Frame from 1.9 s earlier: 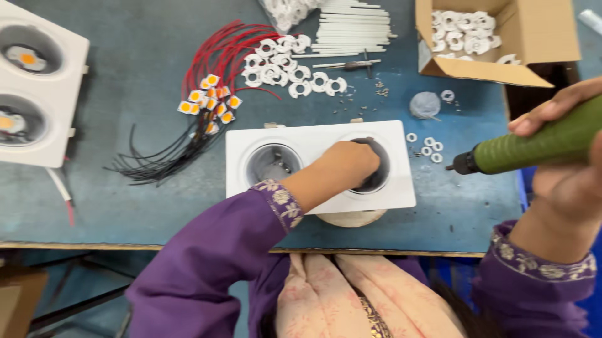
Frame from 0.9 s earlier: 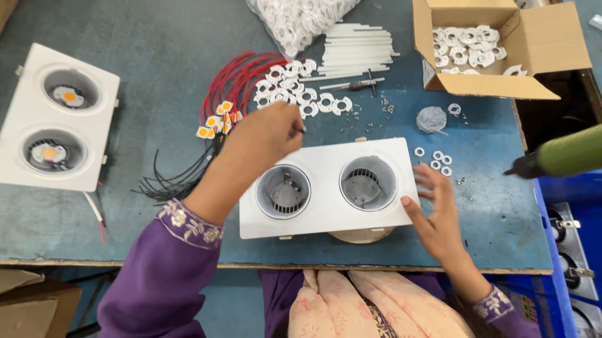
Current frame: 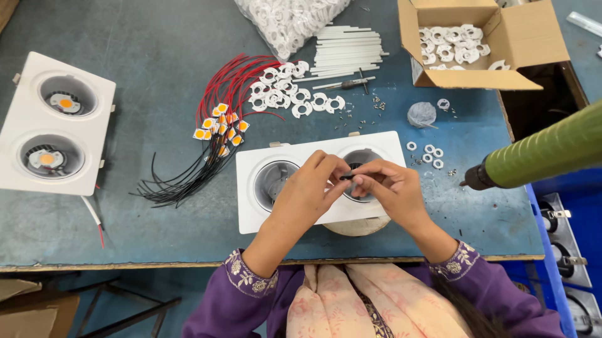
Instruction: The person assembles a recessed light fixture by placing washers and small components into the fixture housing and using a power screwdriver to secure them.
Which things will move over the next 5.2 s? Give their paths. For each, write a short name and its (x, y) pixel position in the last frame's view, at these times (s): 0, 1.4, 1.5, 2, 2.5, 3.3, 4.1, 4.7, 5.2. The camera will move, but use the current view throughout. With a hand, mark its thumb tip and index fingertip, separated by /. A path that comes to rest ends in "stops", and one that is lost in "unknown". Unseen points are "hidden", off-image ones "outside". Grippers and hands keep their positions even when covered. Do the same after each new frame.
small black clamp strip: (346, 177) (353, 176) (354, 175) (271, 104) (281, 132) (268, 132) stops
left hand: (349, 186)/(343, 174) (344, 181)/(340, 171) (341, 178)/(339, 170) (263, 106)/(262, 100) (273, 135)/(272, 130) (292, 174)/(290, 173) (290, 173)/(291, 173) (292, 176)/(294, 173) (293, 174)/(298, 169)
right hand: (359, 179)/(354, 173) (359, 173)/(357, 167) (361, 171)/(357, 164) (353, 183)/(350, 174) (350, 187)/(348, 176) (350, 184)/(347, 173) stops

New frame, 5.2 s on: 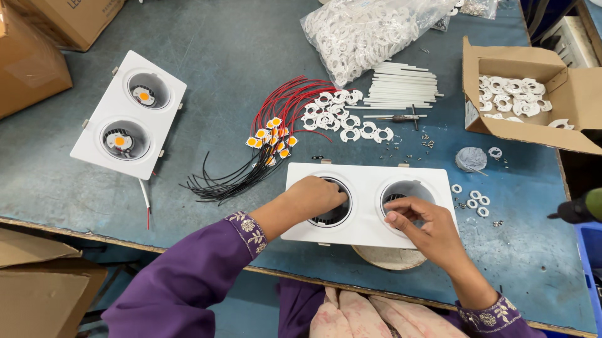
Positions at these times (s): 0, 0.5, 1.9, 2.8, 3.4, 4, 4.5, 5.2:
left hand: (332, 201)/(338, 198) (295, 172)/(291, 169) (307, 202)/(294, 157) (334, 170)/(335, 157) (327, 177)/(334, 165) (323, 187)/(340, 162) (327, 191)/(339, 162) (325, 193)/(335, 165)
right hand: (390, 218)/(388, 208) (390, 221)/(386, 209) (366, 203)/(374, 163) (363, 205)/(367, 172) (363, 207)/(366, 175) stops

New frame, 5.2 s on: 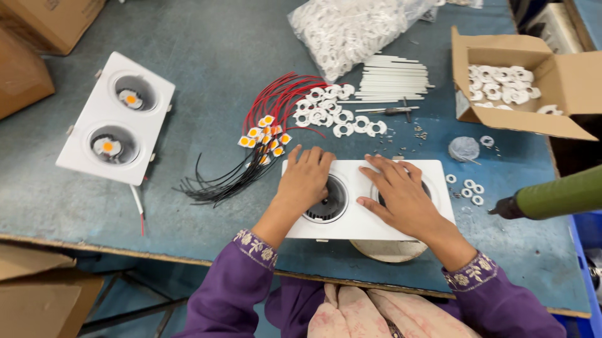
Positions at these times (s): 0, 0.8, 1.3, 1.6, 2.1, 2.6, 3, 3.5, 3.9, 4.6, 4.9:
white twin-socket fixture housing without LEDs: (365, 200) (365, 200) (362, 198) (359, 200) (368, 205) (359, 207) (370, 194) (382, 193) (381, 207) (376, 198) (374, 204)
left hand: (322, 186)/(331, 157) (323, 186)/(332, 158) (322, 184)/(332, 155) (322, 183)/(332, 157) (325, 182)/(331, 156) (246, 203)/(246, 193) (304, 228)/(297, 210) (350, 205)/(335, 186) (331, 231)/(338, 202) (347, 218)/(320, 198) (326, 236)/(316, 197)
right hand: (360, 202)/(363, 170) (398, 279)/(386, 258) (358, 265)/(348, 252) (440, 293)/(412, 269) (421, 228)/(429, 201) (400, 237)/(403, 202) (381, 231)/(366, 187) (406, 228)/(383, 200) (412, 231)/(389, 212) (407, 229)/(381, 202) (404, 227)/(381, 205)

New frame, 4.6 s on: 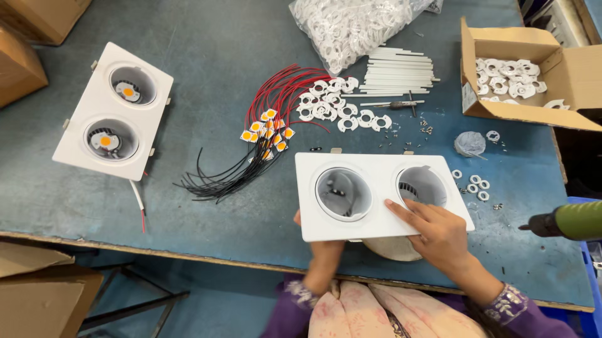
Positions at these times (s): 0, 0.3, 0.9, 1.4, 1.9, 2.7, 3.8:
white twin-socket fixture housing without LEDs: (382, 195) (381, 202) (374, 194) (375, 197) (374, 187) (366, 211) (372, 191)
left hand: (351, 215)/(324, 195) (330, 234)/(320, 194) (335, 215)/(321, 199) (308, 233)/(299, 198) (283, 143)/(275, 132) (323, 183)/(325, 161) (331, 164)/(335, 136)
right hand: (413, 228)/(389, 201) (410, 226)/(388, 204) (397, 233)/(372, 202) (394, 239)/(376, 199) (387, 238)/(384, 197) (417, 251)/(429, 212) (420, 165)/(430, 158)

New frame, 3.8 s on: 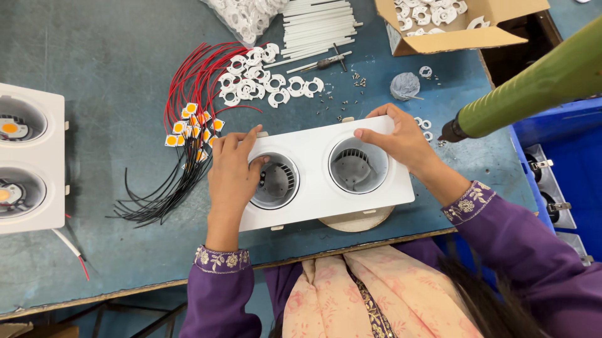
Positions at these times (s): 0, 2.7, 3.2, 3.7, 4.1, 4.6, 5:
white plastic LED holder ring: hidden (219, 84) (145, 160) (153, 148) (159, 182) (308, 233) (319, 229)
LED chip with red and black wires: hidden hidden (173, 143) (165, 142) (179, 169) (345, 242) (351, 234)
left hand: (266, 159)/(260, 127) (234, 97)/(214, 76) (159, 151)/(156, 153) (171, 139)/(161, 140) (186, 172)/(175, 166) (329, 237)/(332, 225) (313, 226)/(327, 197)

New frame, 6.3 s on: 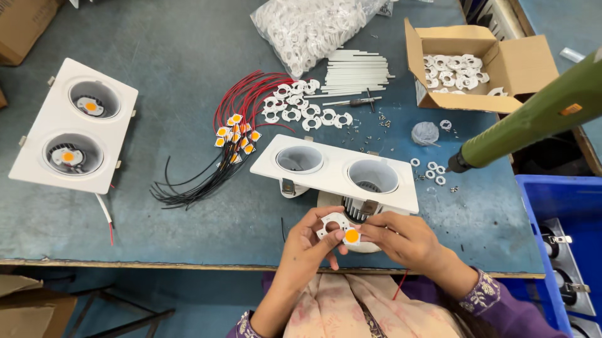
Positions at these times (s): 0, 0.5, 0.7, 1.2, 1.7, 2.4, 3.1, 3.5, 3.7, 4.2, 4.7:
white plastic LED holder ring: (332, 226) (337, 216) (342, 219) (350, 222) (349, 224) (365, 238) (372, 241) (364, 235) (362, 231) (367, 234) (360, 244)
LED chip with red and black wires: (352, 237) (347, 229) (345, 227) (350, 225) (350, 226) (365, 239) (372, 241) (364, 236) (363, 232) (367, 236) (360, 246)
left hand: (339, 232)/(342, 210) (329, 216)/(337, 204) (333, 215)/(343, 205) (343, 222)/(351, 210) (345, 225)/(351, 215) (356, 242)/(361, 231) (329, 244)/(337, 240) (315, 238)/(311, 217) (348, 246)/(351, 232) (352, 240)/(354, 232) (352, 244)/(356, 240)
right hand: (369, 236)/(364, 227) (357, 228)/(357, 233) (355, 227)/(356, 230) (359, 225)/(370, 218) (361, 227)/(362, 215) (376, 237)/(370, 234) (381, 239)/(373, 235) (370, 234)/(366, 229) (375, 231)/(371, 225) (381, 232)/(374, 225) (369, 245)/(365, 243)

